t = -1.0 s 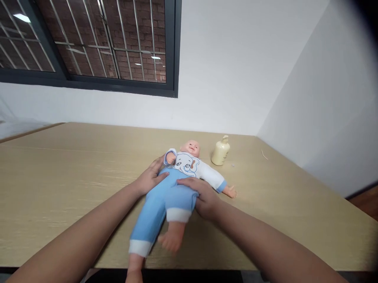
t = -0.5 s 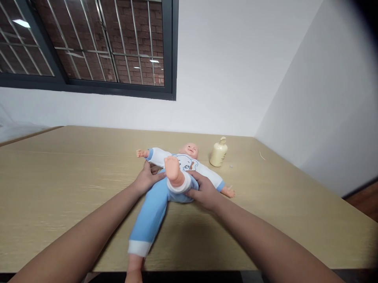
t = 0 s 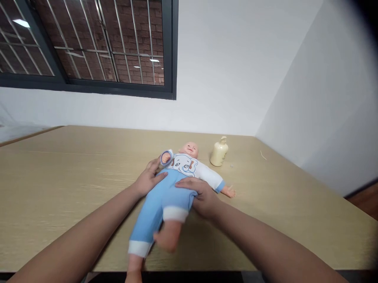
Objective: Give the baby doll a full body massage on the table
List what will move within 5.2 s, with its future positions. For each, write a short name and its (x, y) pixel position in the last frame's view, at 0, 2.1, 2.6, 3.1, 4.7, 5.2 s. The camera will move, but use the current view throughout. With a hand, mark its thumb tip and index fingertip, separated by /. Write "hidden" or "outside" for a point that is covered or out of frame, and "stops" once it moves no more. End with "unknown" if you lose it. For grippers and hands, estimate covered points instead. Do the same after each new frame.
right hand: (186, 196)/(175, 189) (180, 208)/(168, 200) unknown

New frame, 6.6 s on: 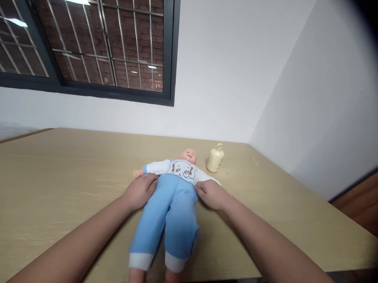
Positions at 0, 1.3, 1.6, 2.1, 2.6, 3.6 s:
left hand: (159, 180)/(160, 186) (171, 194)/(177, 180) (172, 193)/(177, 187) (172, 206)/(183, 193) (171, 200)/(180, 190) (170, 207)/(181, 190)
right hand: (196, 187)/(200, 196) (198, 179)/(200, 165) (193, 185)/(192, 164) (210, 167)/(210, 162) (209, 169)/(211, 159) (201, 172)/(207, 161)

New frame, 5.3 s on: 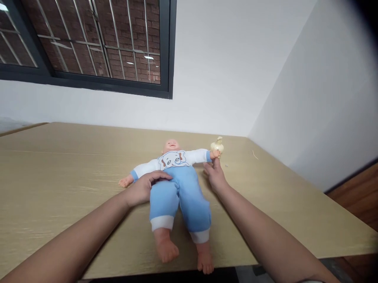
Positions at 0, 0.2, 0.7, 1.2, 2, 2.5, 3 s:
left hand: (166, 194)/(172, 179) (167, 193)/(172, 177) (168, 185)/(170, 172) unknown
right hand: (205, 163)/(210, 153) (211, 160)/(210, 157) (194, 174)/(199, 155) (189, 181)/(192, 159) (215, 159)/(212, 158) (184, 184)/(187, 159) (189, 178)/(193, 156)

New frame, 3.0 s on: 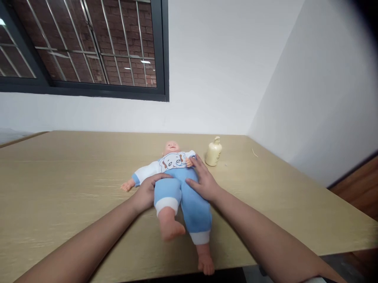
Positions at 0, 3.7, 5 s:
left hand: (170, 190)/(173, 179) (165, 196)/(174, 181) (155, 171)/(155, 160)

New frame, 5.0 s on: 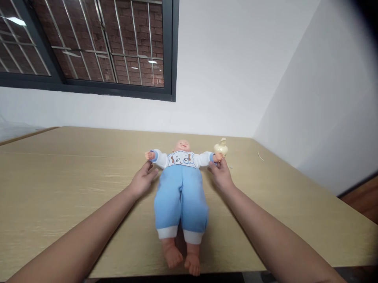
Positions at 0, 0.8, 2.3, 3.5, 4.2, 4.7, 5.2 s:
baby doll in blue and white outfit: (181, 173) (183, 172) (165, 180) (177, 180) (178, 191) stops
left hand: (160, 170)/(160, 159) (168, 172)/(165, 166) (157, 165)/(170, 170) (166, 176)/(156, 181) (176, 193)/(177, 192) (174, 191)/(177, 184) (176, 185)/(176, 192)
right hand: (210, 162)/(213, 155) (202, 166)/(203, 161) (190, 182)/(177, 172) (192, 179)/(196, 180) (181, 196)/(184, 193) (183, 195)/(182, 185) (184, 184)/(184, 189)

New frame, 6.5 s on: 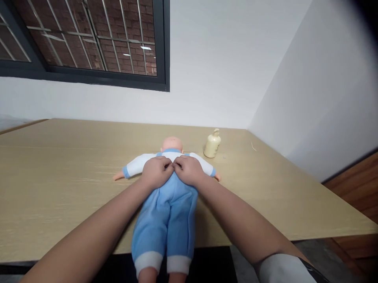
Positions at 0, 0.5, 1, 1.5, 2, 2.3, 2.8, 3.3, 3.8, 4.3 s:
left hand: (172, 165)/(169, 172) (171, 164)/(173, 161) (172, 165)/(171, 168) (172, 165)/(173, 157) (175, 165)/(174, 165) (174, 165)/(173, 154) (175, 164)/(173, 165) (174, 163)/(175, 155) (174, 164)/(176, 159) (160, 160)/(156, 169)
right hand: (176, 165)/(175, 168) (175, 166)/(174, 160) (178, 165)/(175, 166) (178, 164)/(174, 156) (177, 159)/(180, 166) (178, 160)/(176, 155) (178, 162)/(177, 164) (177, 162)/(176, 155) (176, 162)/(173, 159) (179, 162)/(184, 154)

